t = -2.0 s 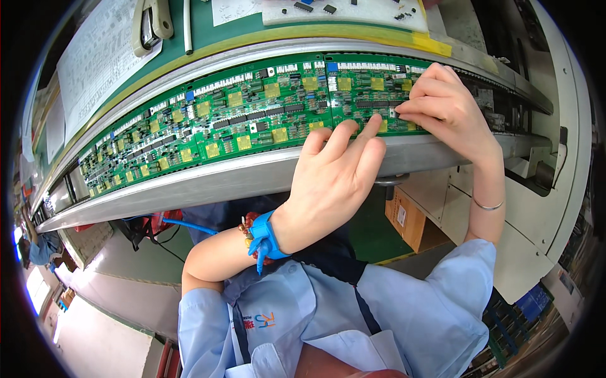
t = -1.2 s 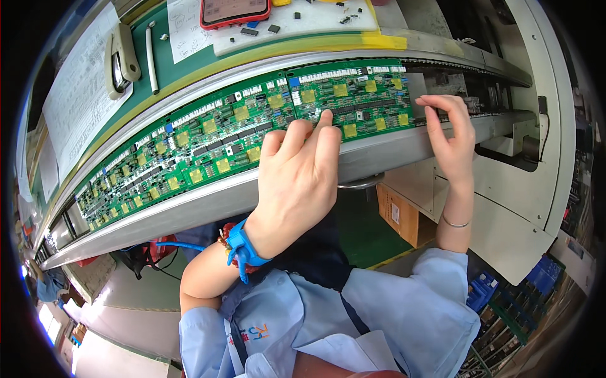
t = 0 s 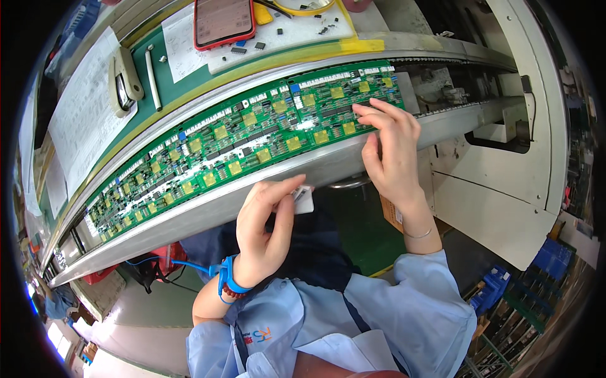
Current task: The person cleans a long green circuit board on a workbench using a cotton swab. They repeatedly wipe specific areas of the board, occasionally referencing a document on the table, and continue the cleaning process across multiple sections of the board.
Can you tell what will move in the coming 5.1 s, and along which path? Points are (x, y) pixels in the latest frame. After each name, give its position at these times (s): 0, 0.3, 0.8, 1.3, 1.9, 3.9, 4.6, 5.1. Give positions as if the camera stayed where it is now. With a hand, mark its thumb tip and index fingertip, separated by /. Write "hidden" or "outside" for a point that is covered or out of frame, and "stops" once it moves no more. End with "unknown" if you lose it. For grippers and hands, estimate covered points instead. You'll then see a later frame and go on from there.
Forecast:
small white sticker sheet: (303, 199) (303, 188) (282, 202) (247, 208) (212, 196) (216, 197) (218, 199) (227, 188)
left hand: (292, 199)/(294, 178) (295, 199)/(285, 165) (274, 213)/(272, 201) (247, 208)/(242, 202) (213, 201)/(205, 194) (212, 204)/(208, 197) (218, 204)/(210, 189) (220, 191)/(216, 186)
right hand: (372, 136)/(364, 120) (326, 174)/(328, 150) (283, 208)/(287, 199) (256, 207)/(255, 192) (264, 147)/(266, 139) (229, 135)/(224, 125) (232, 131)/(223, 121) (308, 121)/(304, 114)

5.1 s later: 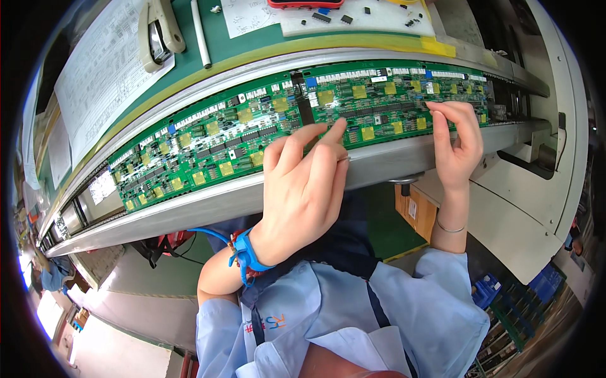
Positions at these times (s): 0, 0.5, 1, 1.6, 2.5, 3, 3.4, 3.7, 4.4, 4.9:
small white sticker sheet: (347, 159) (354, 164) (356, 171) (358, 179) (328, 190) (326, 191) (326, 193) (325, 196) (327, 203) (328, 202)
left hand: (334, 160)/(337, 154) (343, 168)/(348, 158) (371, 174)/(375, 168) (344, 181)/(353, 173) (316, 189)/(322, 185) (315, 191)/(323, 187) (315, 192)/(322, 186) (307, 193)/(315, 191) (318, 203)/(320, 194) (318, 201)/(316, 194)
right hand: (431, 111)/(430, 104) (436, 111)/(436, 106) (443, 112)/(442, 106) (440, 110)/(438, 107) (428, 133)/(430, 113) (442, 126)/(445, 106) (445, 128)/(440, 107) (436, 131)/(430, 108) (433, 109)/(433, 103) (436, 111)/(432, 100)

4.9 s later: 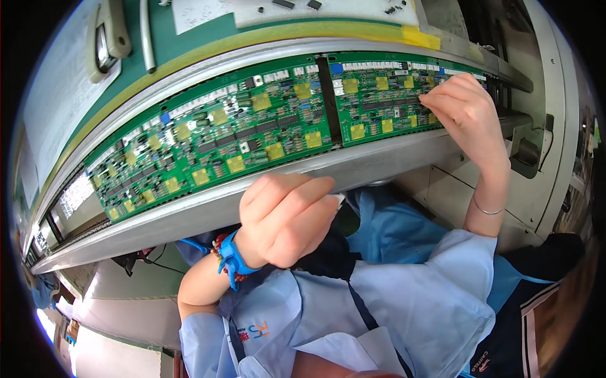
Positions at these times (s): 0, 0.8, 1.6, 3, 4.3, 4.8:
green circuit board panel: (438, 96) (439, 102) (453, 107) (515, 102) hidden hidden
small white sticker sheet: (337, 200) (303, 222) (244, 232) (262, 201) (268, 188) (269, 190)
left hand: (324, 199)/(328, 194) (296, 218)/(294, 221) (241, 227)/(233, 235) (262, 202)/(263, 181) (269, 191)/(254, 196) (270, 194)/(254, 198)
right hand: (432, 108)/(430, 97) (391, 127)/(386, 114) (370, 135)/(365, 122) (487, 88)/(492, 81) (321, 81)/(337, 58) (313, 74)/(329, 58)

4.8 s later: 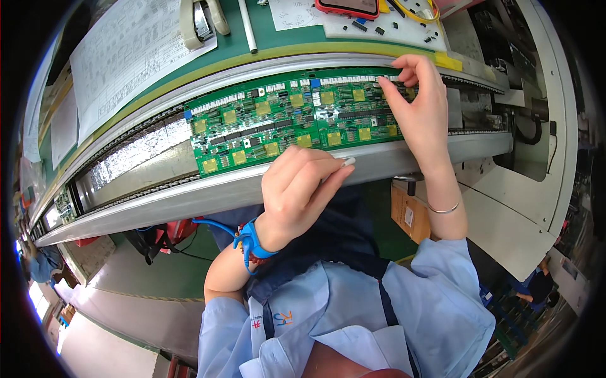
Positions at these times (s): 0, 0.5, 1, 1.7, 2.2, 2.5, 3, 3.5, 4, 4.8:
small white sticker sheet: (348, 163) (348, 164) (349, 164) (348, 167) (335, 173) hidden hidden hidden hidden hidden
left hand: (346, 169)/(338, 166) (344, 171)/(337, 165) (343, 169)/(338, 166) (343, 174)/(339, 167) (326, 178)/(324, 171) (326, 164)/(326, 161) (338, 164)/(337, 157) (325, 148)/(323, 140) (318, 151)/(316, 142) (314, 154)/(319, 144)
right hand: (379, 81)/(392, 71) (355, 90)/(367, 89) (372, 97)/(373, 89) (381, 96)/(376, 84) (397, 133)/(398, 125) (372, 140)/(374, 129) (377, 138)/(378, 126) (372, 137)/(364, 118) (362, 145)/(352, 122) (326, 144)/(325, 128)

